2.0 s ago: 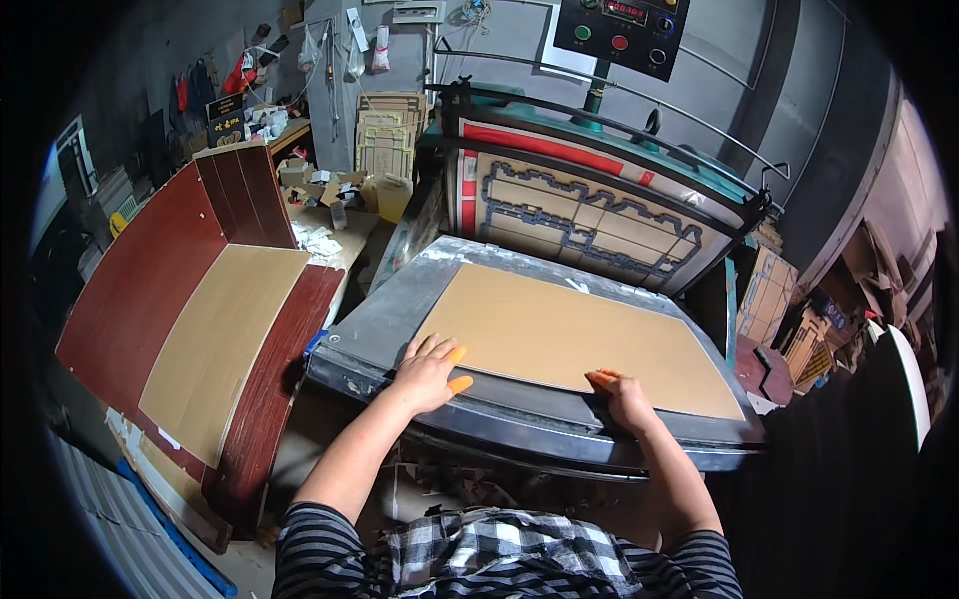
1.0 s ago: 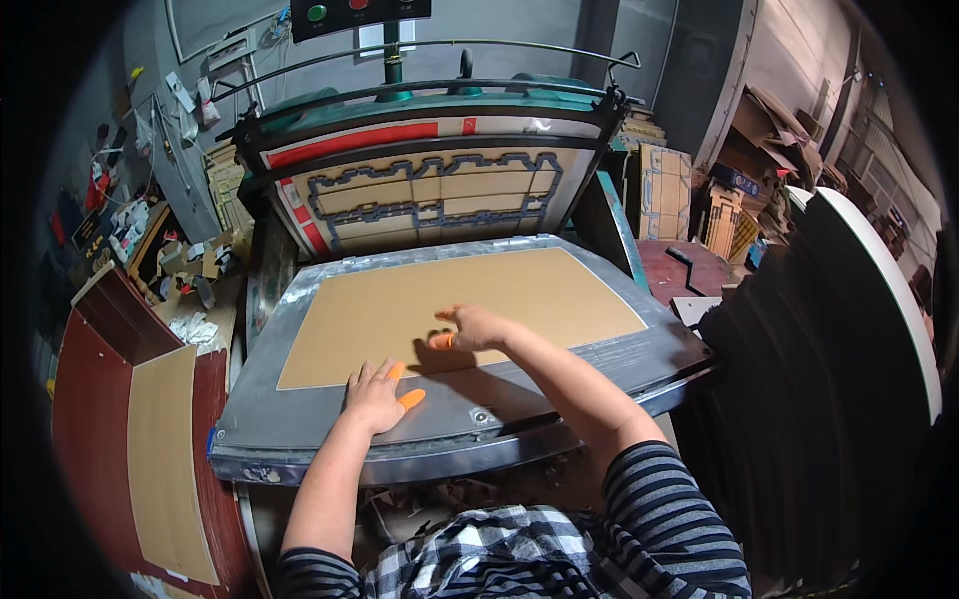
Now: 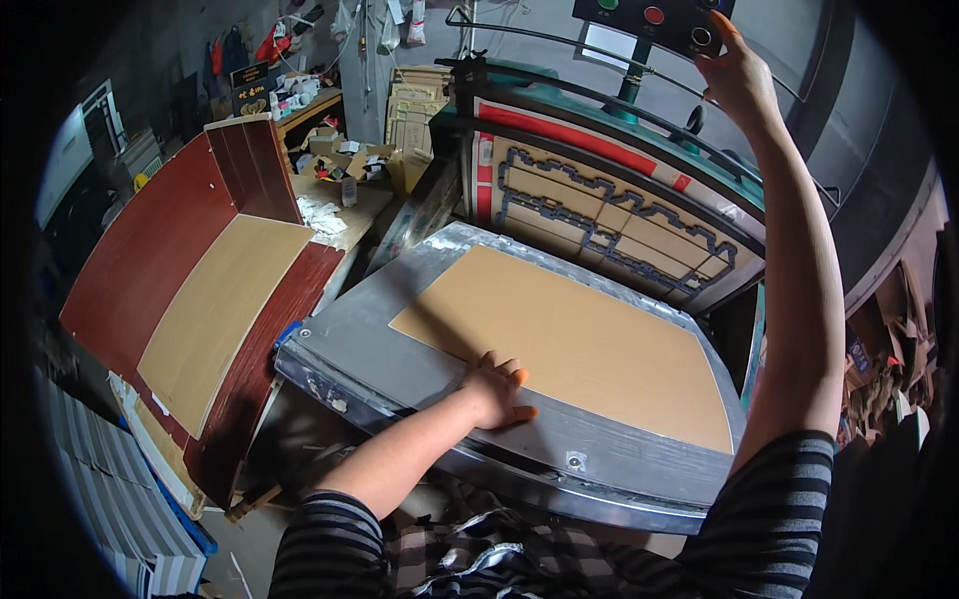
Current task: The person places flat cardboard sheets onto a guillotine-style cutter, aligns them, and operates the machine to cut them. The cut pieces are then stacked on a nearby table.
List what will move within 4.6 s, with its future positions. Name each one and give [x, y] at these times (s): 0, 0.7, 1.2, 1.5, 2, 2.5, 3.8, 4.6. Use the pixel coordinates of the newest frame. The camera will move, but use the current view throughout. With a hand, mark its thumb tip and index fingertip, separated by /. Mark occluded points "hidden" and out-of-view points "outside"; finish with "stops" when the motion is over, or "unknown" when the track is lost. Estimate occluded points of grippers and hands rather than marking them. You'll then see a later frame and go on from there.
brown cardboard sheet: [577, 341] hidden hidden hidden [622, 333] [531, 409] [176, 337] [155, 351]
left hand: [533, 413]/[519, 374] [657, 302]/[666, 286] [653, 312]/[671, 296] [659, 235]/[679, 202] [517, 307]/[512, 258] [400, 472]/[417, 441] [204, 411]/[198, 395] [199, 437]/[189, 417]
right hand: [709, 64]/[713, 19] [750, 542]/[774, 521] [703, 522]/[720, 508] [700, 527]/[717, 515] [706, 543]/[724, 533] [584, 536]/[625, 485] [361, 481]/[359, 464] [283, 349]/[282, 358]

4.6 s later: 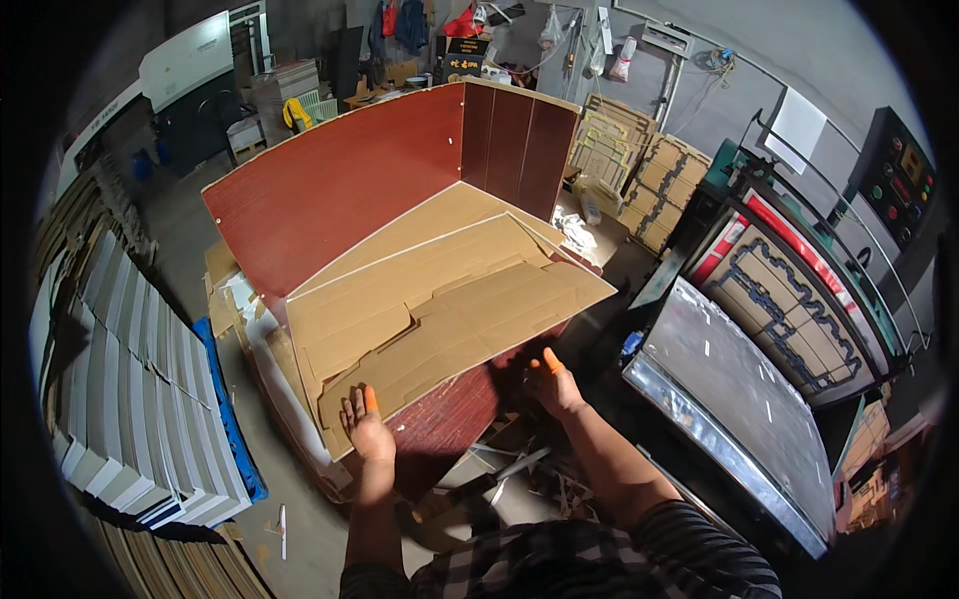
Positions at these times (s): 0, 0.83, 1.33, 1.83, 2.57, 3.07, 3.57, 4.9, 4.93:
brown cardboard sheet: [435, 311] [433, 283] [428, 274] [441, 269] [505, 279] stops
left hand: [372, 412]/[367, 386] [404, 385]/[398, 366] [415, 403]/[371, 372] [408, 391]/[373, 369] unknown
right hand: [549, 351]/[534, 358] [505, 297]/[507, 297] [503, 285]/[507, 291] [475, 364]/[478, 351] unknown

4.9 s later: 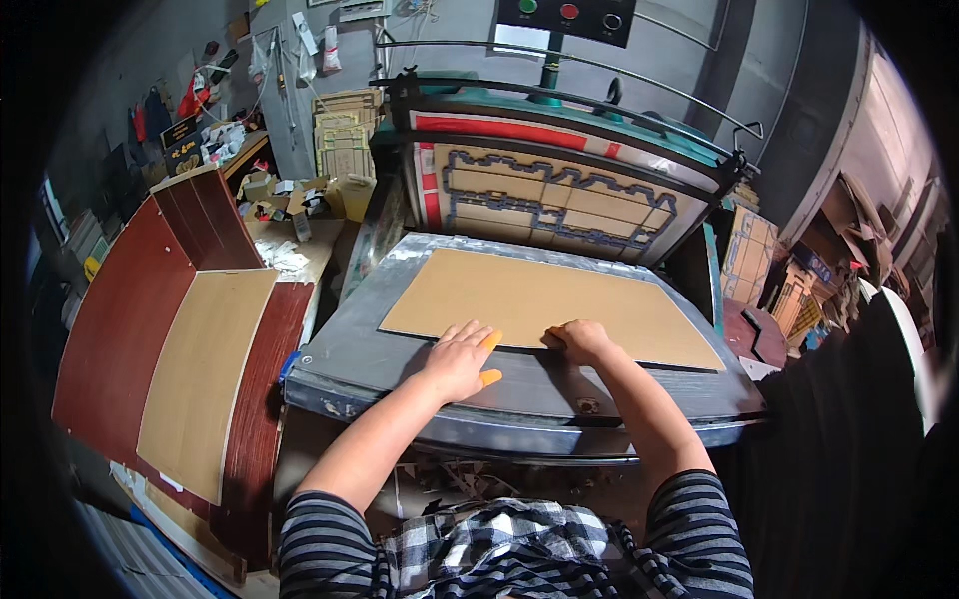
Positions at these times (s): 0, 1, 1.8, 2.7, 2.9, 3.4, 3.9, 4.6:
brown cardboard sheet: [551, 304] [569, 308] [553, 298] [554, 290] [550, 251] hidden hidden [562, 300]
left hand: [493, 374]/[494, 334] [530, 383]/[520, 349] [542, 385]/[523, 355] [550, 352]/[534, 321] [531, 228]/[521, 206] [611, 333]/[620, 320] [578, 260]/[586, 239] [457, 323]/[437, 278]
right hand: [565, 347]/[554, 344] [538, 353]/[546, 340] [597, 93]/[618, 46] [658, 93]/[661, 34] [751, 236]/[770, 168] [746, 408]/[763, 376] [712, 398]/[719, 382] [697, 413]/[706, 396]

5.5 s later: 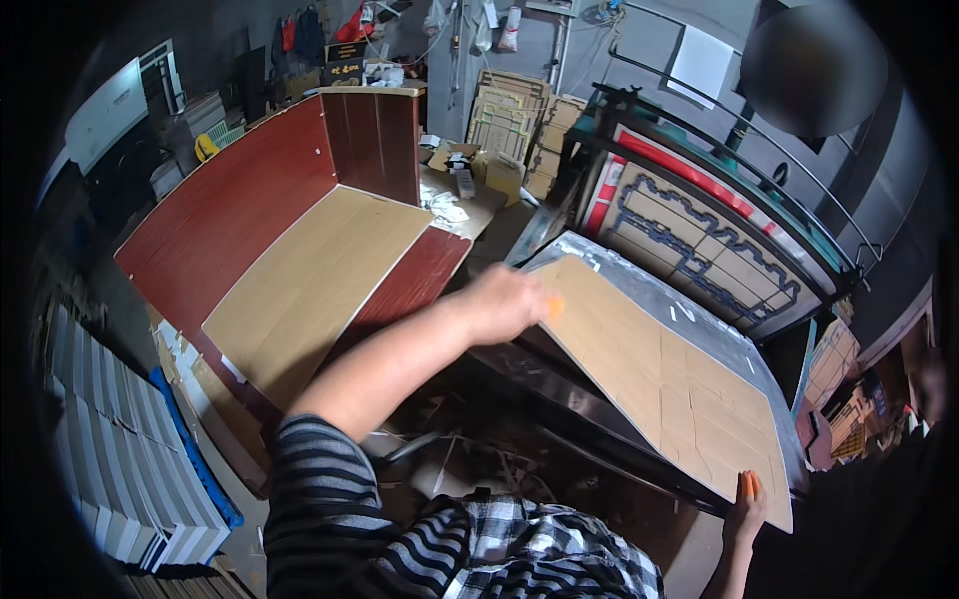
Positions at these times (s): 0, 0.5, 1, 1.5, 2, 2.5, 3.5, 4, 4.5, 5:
brown cardboard sheet: [667, 382] [298, 269] [304, 284] [311, 275] stops
left hand: [535, 308]/[548, 307] [110, 374]/[112, 336] [309, 400]/[292, 375] [308, 392]/[290, 371] [464, 282]/[458, 253] [575, 289]/[585, 259] [568, 361]/[571, 333] [652, 393]/[649, 361] [658, 409]/[652, 381] [663, 417]/[663, 384]
right hand: [743, 488]/[746, 475] [484, 261]/[452, 231] [394, 411]/[384, 397] [653, 449]/[662, 422] unknown

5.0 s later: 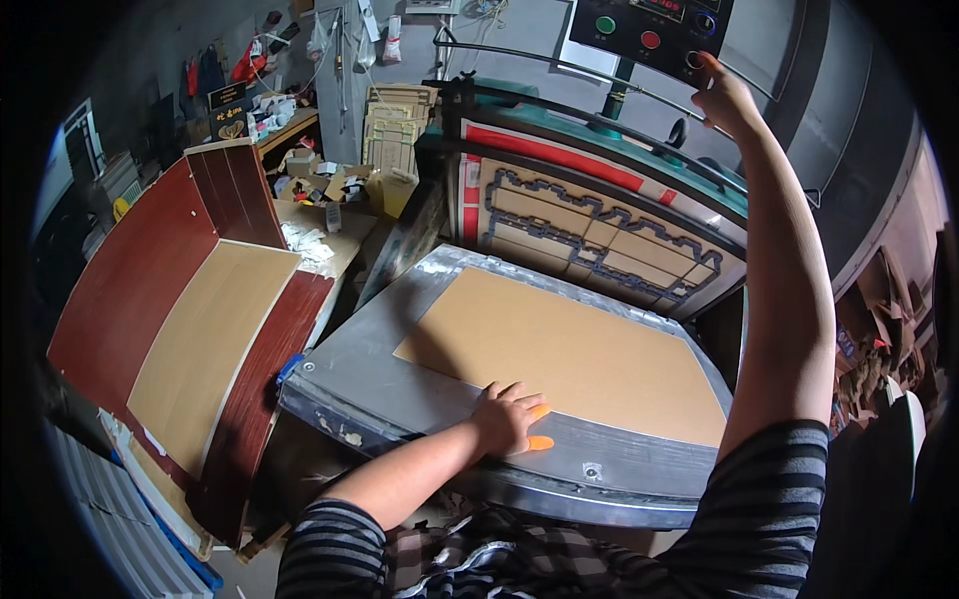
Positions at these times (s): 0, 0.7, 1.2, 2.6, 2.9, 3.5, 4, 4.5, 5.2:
brown cardboard sheet: [562, 347] hidden hidden [543, 414] [501, 417] [161, 349] [204, 352] stops
left hand: [546, 447]/[544, 407] [618, 239]/[619, 218] [628, 404]/[638, 391] [408, 499]/[408, 449] [328, 430]/[339, 410] [97, 479]/[86, 453] [216, 447]/[212, 435] [193, 384]/[176, 370] [286, 333]/[286, 314]
right hand: [698, 94]/[697, 50] [763, 524]/[798, 489] [699, 517]/[716, 499] [606, 523]/[636, 475] [618, 516]/[615, 500] [214, 348]/[200, 328] [328, 522]/[311, 504] [857, 460]/[891, 440] unknown

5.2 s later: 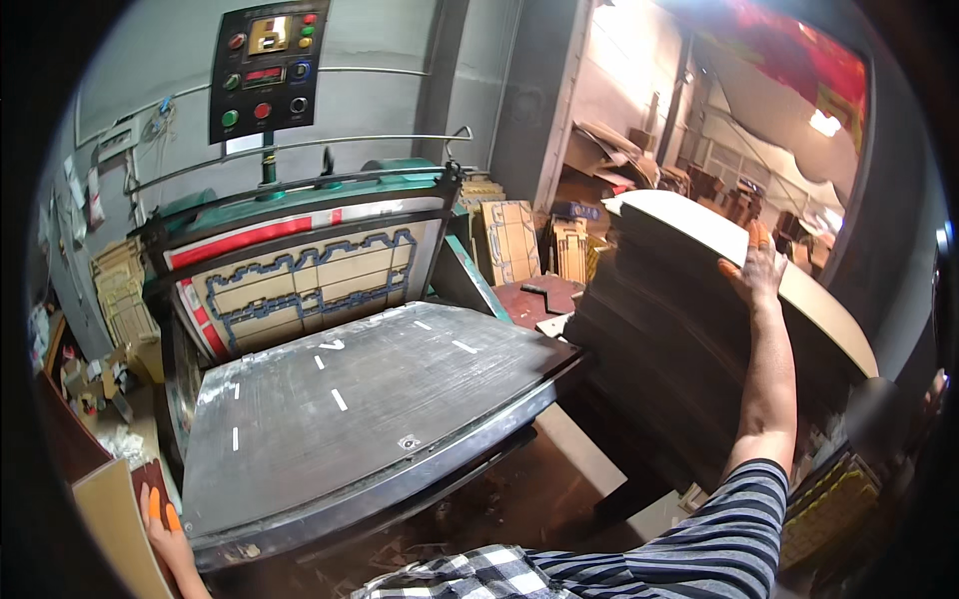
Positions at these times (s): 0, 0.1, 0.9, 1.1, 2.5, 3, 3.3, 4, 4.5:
brown cardboard sheet: [749, 252] [766, 251] [315, 360] [336, 384] [338, 374] [330, 378] [339, 344] hidden hidden
left hand: [162, 509]/[151, 493] [183, 504]/[173, 485] [172, 532]/[152, 515] [190, 546]/[173, 530] [358, 458]/[329, 437] [365, 461]/[335, 439] [338, 400]/[320, 384] [384, 368]/[384, 353] [306, 279]/[301, 255]
right hand: [729, 262]/[754, 223] [760, 280]/[773, 255] [445, 394]/[415, 365] [371, 405]/[371, 402] [317, 218]/[325, 163] [313, 123]/[305, 93] [367, 251]/[346, 190] [554, 413]/[555, 393] [528, 412]/[525, 394]

